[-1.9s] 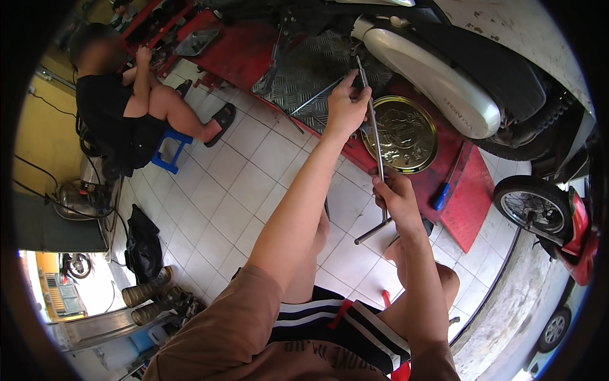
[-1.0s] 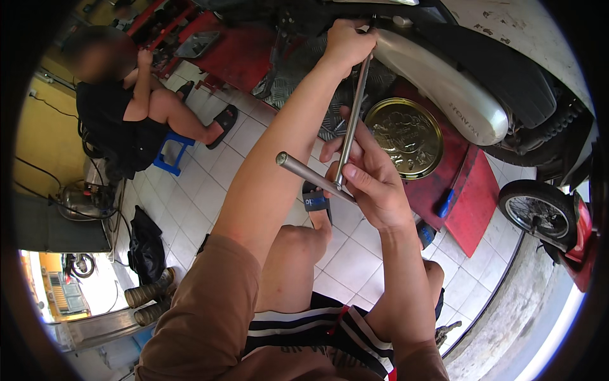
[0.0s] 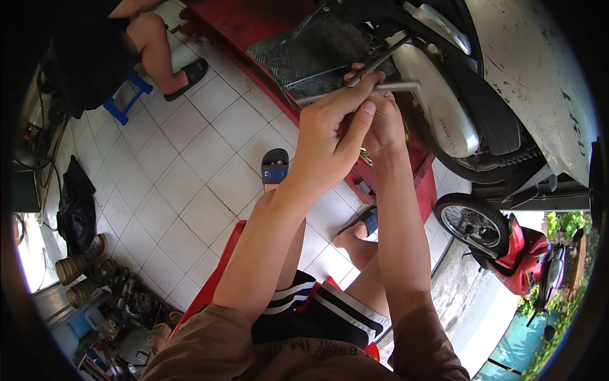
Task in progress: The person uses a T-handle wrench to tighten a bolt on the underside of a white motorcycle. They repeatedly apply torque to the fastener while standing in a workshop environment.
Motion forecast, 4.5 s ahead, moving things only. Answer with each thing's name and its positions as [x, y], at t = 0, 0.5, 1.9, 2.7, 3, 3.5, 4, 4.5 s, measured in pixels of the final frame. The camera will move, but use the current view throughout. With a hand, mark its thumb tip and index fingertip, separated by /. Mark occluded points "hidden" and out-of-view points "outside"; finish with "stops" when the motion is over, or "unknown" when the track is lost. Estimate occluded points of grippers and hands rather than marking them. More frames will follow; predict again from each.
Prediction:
steel T-handle wrench: [366, 70] [358, 68] [366, 58] [360, 56] [363, 60] [364, 58] [380, 60] [361, 61]
left hand: [371, 105]/[374, 82] [348, 93]/[344, 93] [332, 104]/[320, 78] [348, 103]/[335, 67] [340, 103]/[333, 71] [353, 95]/[341, 66] [339, 87]/[344, 86] [313, 67]/[311, 57]
right hand: [367, 75]/[357, 66] [371, 66]/[363, 66] [363, 43]/[354, 44] [372, 50]/[365, 51] [376, 53]/[369, 54] [380, 53]/[370, 52] [391, 50]/[379, 53] [354, 67]/[344, 75]

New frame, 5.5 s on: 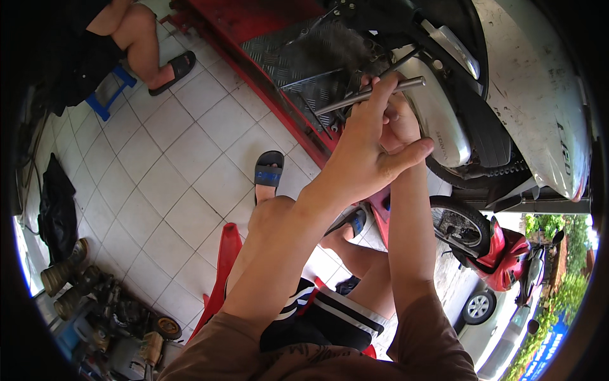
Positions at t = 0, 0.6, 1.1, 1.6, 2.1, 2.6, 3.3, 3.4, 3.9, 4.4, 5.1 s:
steel T-handle wrench: [386, 73] [363, 157] [389, 156] [380, 178] [407, 187] [402, 186] [406, 169] [402, 168] [394, 165] [397, 163] [397, 190]
small steel bolt: hidden hidden hidden hidden hidden hidden [383, 142] [382, 138] [370, 113] [377, 110] [452, 142]
left hand: [426, 149]/[394, 76] [347, 121]/[339, 121] [344, 110]/[363, 126] [350, 118]/[357, 128] [352, 162]/[346, 156] [359, 157]/[358, 151] [385, 149]/[386, 148] [385, 144]/[385, 143] [375, 123]/[376, 120] [381, 118]/[383, 119] [444, 150]/[445, 145]
right hand: [374, 85]/[371, 92] [358, 194]/[350, 196] [386, 188]/[389, 191] [389, 201]/[393, 196] [406, 194]/[404, 198] [403, 194]/[401, 202] [408, 195]/[405, 205] [408, 193]/[404, 204] [409, 192]/[408, 207] [408, 189]/[405, 207] [374, 195]/[356, 214]

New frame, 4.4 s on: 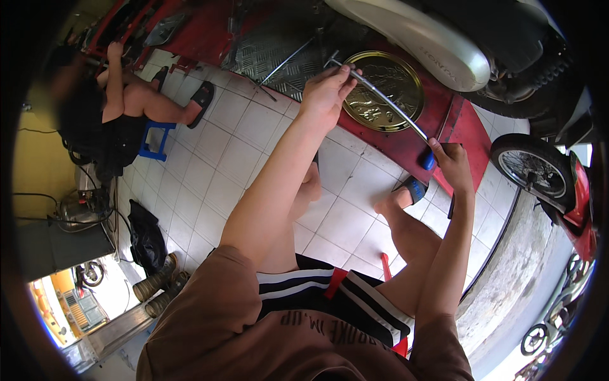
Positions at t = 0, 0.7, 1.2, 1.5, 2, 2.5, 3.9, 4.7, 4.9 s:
steel T-handle wrench: [398, 110] [385, 149] [419, 150] [394, 133] [368, 133] [361, 150] [397, 215] [366, 115] [356, 93]
small steel bolt: [335, 62] [440, 51] [488, 81] [430, 29] [411, 21] [402, 84] hidden hidden hidden
left hand: [344, 67]/[350, 66] [432, 69]/[431, 62] [469, 108]/[480, 84] [428, 62]/[424, 41] [409, 39]/[398, 24] [399, 98]/[394, 85] [398, 69]/[397, 50] [351, 28]/[336, 16] [346, 19]/[333, 6]
right hand: [431, 139]/[439, 162] [368, 161]/[354, 188] [412, 147]/[389, 172] [387, 139]/[370, 172] [366, 169]/[358, 192] [357, 164]/[354, 184] [356, 154]/[353, 151] [362, 131]/[356, 131] [343, 106]/[341, 123]

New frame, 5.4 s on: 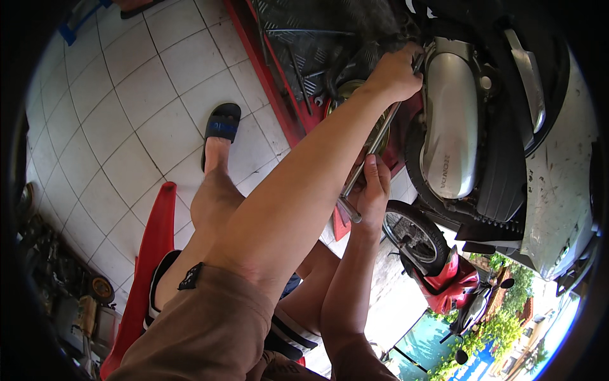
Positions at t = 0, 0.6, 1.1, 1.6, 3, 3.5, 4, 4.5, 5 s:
steel T-handle wrench: [379, 139] [377, 143] [374, 139] [372, 134] [362, 47] [381, 36] [409, 44] [389, 44] [397, 47]
left hand: [422, 77]/[419, 48] [427, 79]/[427, 48] [424, 79]/[427, 49] [424, 71]/[429, 45] [264, 15]/[265, 37] [311, 37]/[313, 31] [298, 53]/[283, 75] [271, 12]/[280, 11] [333, 74]/[317, 58]
right hand: [373, 153]/[355, 160] [373, 152]/[355, 155] [371, 148]/[354, 153] [370, 142]/[352, 141] [323, 52]/[308, 55] [297, 52]/[282, 60] [369, 41]/[342, 42] [349, 47]/[329, 58] [363, 47]/[328, 38]

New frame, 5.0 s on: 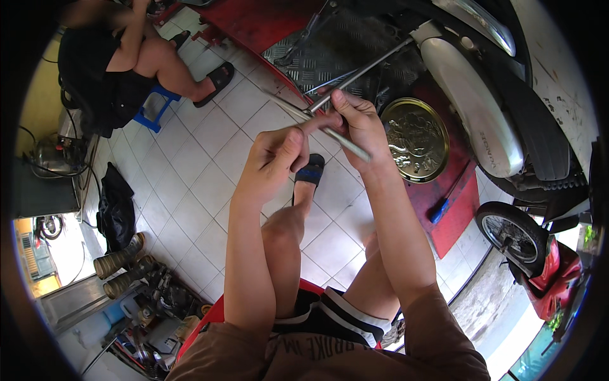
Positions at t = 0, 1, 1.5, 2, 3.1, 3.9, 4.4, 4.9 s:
steel T-handle wrench: [354, 77] [358, 81] [359, 82] [357, 83] [358, 77] [354, 80] [359, 86] [379, 114]
left hand: [297, 127]/[314, 112] [303, 144]/[341, 141] [313, 142]/[318, 123] [302, 122]/[316, 113] [319, 120]/[321, 132] [330, 126]/[316, 116] [333, 141]/[322, 137] [367, 160]/[370, 166]
right hand: [337, 90]/[318, 95] [345, 91]/[329, 90] [352, 89]/[334, 89] [350, 89]/[334, 90] [353, 84]/[336, 81] [349, 86]/[332, 86] [346, 98]/[334, 106] [362, 136]/[353, 144]

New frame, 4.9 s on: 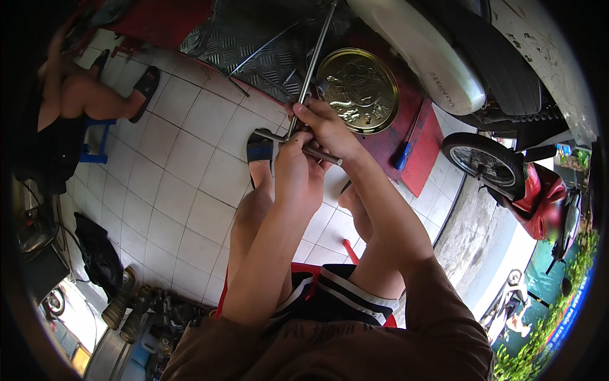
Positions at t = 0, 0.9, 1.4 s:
steel T-handle wrench: [308, 78] [368, 91] [361, 91]
left hand: [306, 132]/[310, 137] [363, 139]/[367, 142] [352, 125]/[356, 128]
right hand: [295, 107]/[288, 117] [360, 100]/[363, 109] [356, 104]/[366, 106]

